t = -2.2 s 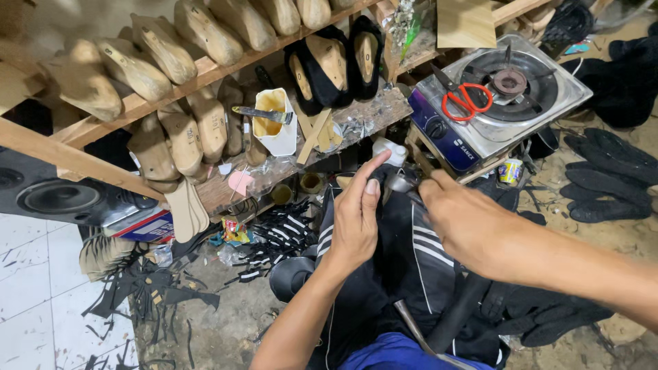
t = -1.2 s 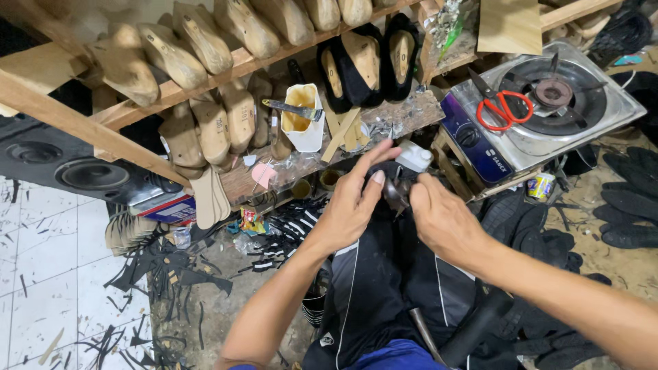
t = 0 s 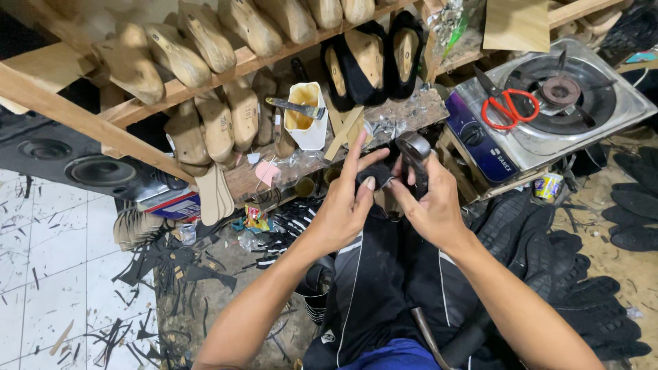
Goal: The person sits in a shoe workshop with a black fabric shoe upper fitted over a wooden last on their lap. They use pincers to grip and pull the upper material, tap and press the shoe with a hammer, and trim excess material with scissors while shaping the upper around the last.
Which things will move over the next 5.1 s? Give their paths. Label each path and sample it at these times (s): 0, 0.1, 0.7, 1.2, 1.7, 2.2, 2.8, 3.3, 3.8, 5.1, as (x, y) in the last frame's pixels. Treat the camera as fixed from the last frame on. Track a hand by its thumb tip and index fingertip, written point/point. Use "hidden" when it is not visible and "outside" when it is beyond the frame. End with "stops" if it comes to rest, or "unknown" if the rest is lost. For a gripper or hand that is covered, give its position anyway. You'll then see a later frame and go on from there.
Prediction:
black shoe upper on wooden last: (378, 181) (375, 181) (381, 190) (375, 192) (378, 195) (380, 199) (380, 198) (378, 202) (377, 204) (365, 203)
metal pincers: (415, 166) (406, 170) (403, 212) (392, 212) (390, 215) (387, 221) (404, 230) (387, 228) (383, 228) (369, 333)
left hand: (371, 184)/(361, 127) (371, 186)/(359, 130) (372, 194)/(362, 138) (368, 192)/(361, 141) (370, 199)/(364, 145) (371, 201)/(365, 151) (368, 202)/(361, 154) (368, 202)/(368, 165) (370, 206)/(366, 167) (356, 216)/(358, 188)
right hand: (389, 185)/(399, 163) (390, 187)/(399, 161) (437, 242)/(420, 222) (408, 227)/(408, 214) (410, 236)/(407, 221) (407, 239)/(408, 225) (389, 247)/(389, 249) (387, 237)/(398, 221) (383, 243)/(398, 231) (369, 354)/(366, 325)

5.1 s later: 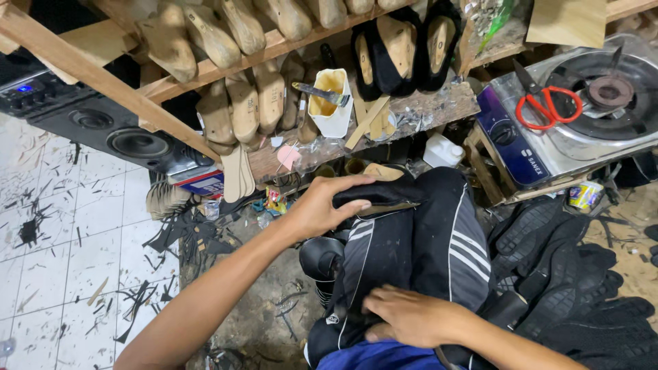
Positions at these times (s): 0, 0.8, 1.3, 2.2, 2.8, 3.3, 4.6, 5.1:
black shoe upper on wooden last: (378, 192) (418, 226) (416, 231) (416, 242) (415, 245) (415, 246) (428, 240) (417, 202)
hammer with bent metal head and black handle: (491, 321) (516, 316) (544, 291) (443, 216) (455, 236) (515, 208) hidden (465, 356)
left hand: (368, 205)/(373, 177) (433, 178)/(439, 177) (403, 152)/(434, 185) (402, 160)/(431, 179) (401, 162)/(431, 189) (400, 164)/(429, 191) (378, 179)/(417, 164) (406, 227)/(407, 200)
right hand: (369, 340)/(369, 312) (512, 326)/(520, 301) (517, 298)/(489, 258) (441, 240)/(458, 238) (444, 257)/(453, 242) (487, 229)/(475, 247) (477, 283)/(461, 244) (405, 300)/(446, 265)

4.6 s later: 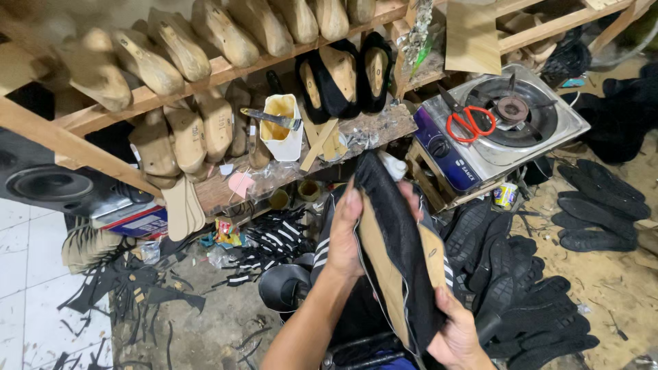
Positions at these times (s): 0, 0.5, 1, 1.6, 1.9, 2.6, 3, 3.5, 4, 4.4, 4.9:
black shoe upper on wooden last: (399, 252) (384, 216) (411, 235) (382, 238) (379, 238) (381, 243) (389, 231) (389, 236) (382, 238) (387, 190) (383, 171)
left hand: (349, 198)/(382, 180) (376, 242)/(372, 216) (369, 267)/(365, 302) (390, 245)/(384, 190) (387, 234)/(384, 193) (392, 248)/(384, 202) (396, 252)/(387, 205) (392, 255)/(393, 212) (379, 260)/(374, 226) (397, 217)/(397, 165) (398, 190)/(399, 146)
right hand: (446, 286)/(425, 251) (385, 315)/(422, 273) (413, 266)/(433, 199) (378, 235)/(388, 192) (376, 224)/(390, 191) (399, 233)/(393, 205) (406, 261)/(406, 208) (399, 253)/(404, 222) (400, 259)/(402, 230) (399, 211)/(407, 164) (404, 187)/(392, 171)

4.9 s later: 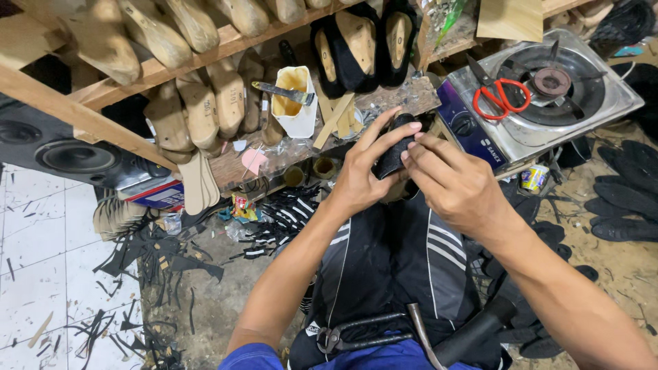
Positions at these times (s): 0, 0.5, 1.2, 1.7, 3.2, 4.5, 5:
black shoe upper on wooden last: (396, 152) (375, 179) (388, 187) (385, 189) (384, 189) (386, 184) (386, 179)
metal pincers: (360, 333) (347, 341) (413, 248) (420, 212) (382, 224) (410, 203) (414, 194)
left hand: (412, 172)/(415, 125) (346, 175)/(311, 154) (379, 204)/(384, 173) (357, 214)/(362, 181) (365, 203)/(362, 176) (386, 194)/(386, 160) (397, 185)/(398, 159)
right hand: (418, 170)/(405, 152) (365, 354)/(361, 320) (407, 248)/(404, 246) (405, 217)/(410, 221) (382, 243)/(388, 234) (425, 221)/(425, 212) (434, 220)/(432, 208)

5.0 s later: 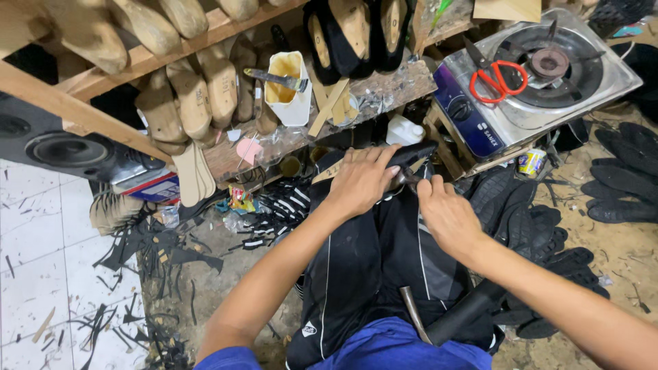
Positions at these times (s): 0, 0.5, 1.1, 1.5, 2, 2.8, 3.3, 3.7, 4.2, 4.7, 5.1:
black shoe upper on wooden last: (382, 164) (385, 166) (386, 179) (386, 176) (382, 176) (370, 171) (371, 168) (374, 168) (373, 170) (366, 176) (395, 167)
metal pincers: (411, 180) (396, 223) (380, 300) stops
hammer with bent metal head and black handle: (446, 325) (446, 325) (467, 341) (615, 219) (443, 196) (422, 181) (400, 183) (370, 181) (421, 174) (461, 280) (451, 332)
left hand: (394, 171)/(394, 144) (409, 167)/(403, 146) (378, 208)/(385, 159) (386, 190)/(393, 158) (380, 188)/(382, 153) (339, 181)/(332, 160) (338, 177)/(333, 156) (339, 177)/(334, 157) (340, 177)/(334, 157) (339, 190)/(326, 156) (432, 180)/(432, 136)
right hand: (431, 205)/(429, 193) (404, 246)/(404, 238) (495, 353)/(467, 319) (548, 231)/(542, 216) (422, 204)/(426, 197) (407, 203)/(412, 202) (384, 190)/(390, 176) (362, 198)/(369, 194) (409, 191)/(414, 183) (475, 277)/(463, 275) (396, 301)/(397, 283)

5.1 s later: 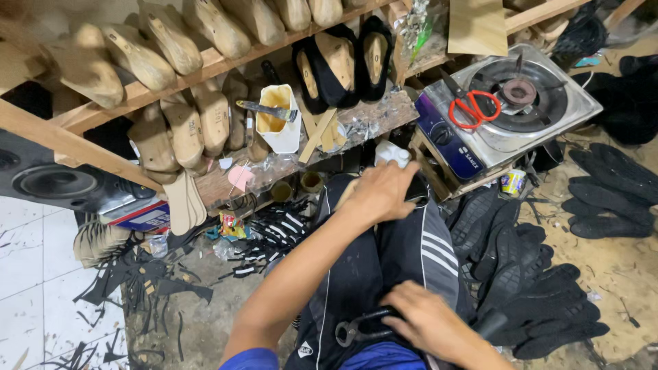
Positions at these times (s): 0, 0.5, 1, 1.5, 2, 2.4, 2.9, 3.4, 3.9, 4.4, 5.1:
black shoe upper on wooden last: (382, 191) (373, 199) (369, 199) (368, 200) (371, 196) (374, 195) (371, 199) stops
metal pincers: (370, 327) (389, 257) (388, 238) (384, 232) (396, 223) (399, 216) (402, 222) (381, 262) (365, 240) (361, 236) (359, 235)
left hand: (418, 202)/(416, 162) (347, 202)/(349, 190) (355, 222)/(356, 201) (357, 225)/(359, 197) (369, 205)/(365, 185) (369, 205)/(367, 184) (360, 229)/(359, 190) (345, 246)/(344, 212) (343, 241)/(338, 205) (340, 241)/(339, 203) (337, 224)/(340, 202)
right hand: (389, 325)/(390, 306) (386, 266)/(381, 258) (380, 254)/(380, 244) (377, 245)/(391, 241) (402, 241)/(404, 232) (389, 222)/(401, 215) (390, 231)/(398, 232) (368, 263)/(359, 261) (362, 255)/(368, 247) (370, 253)/(370, 239) (376, 251)/(374, 243)

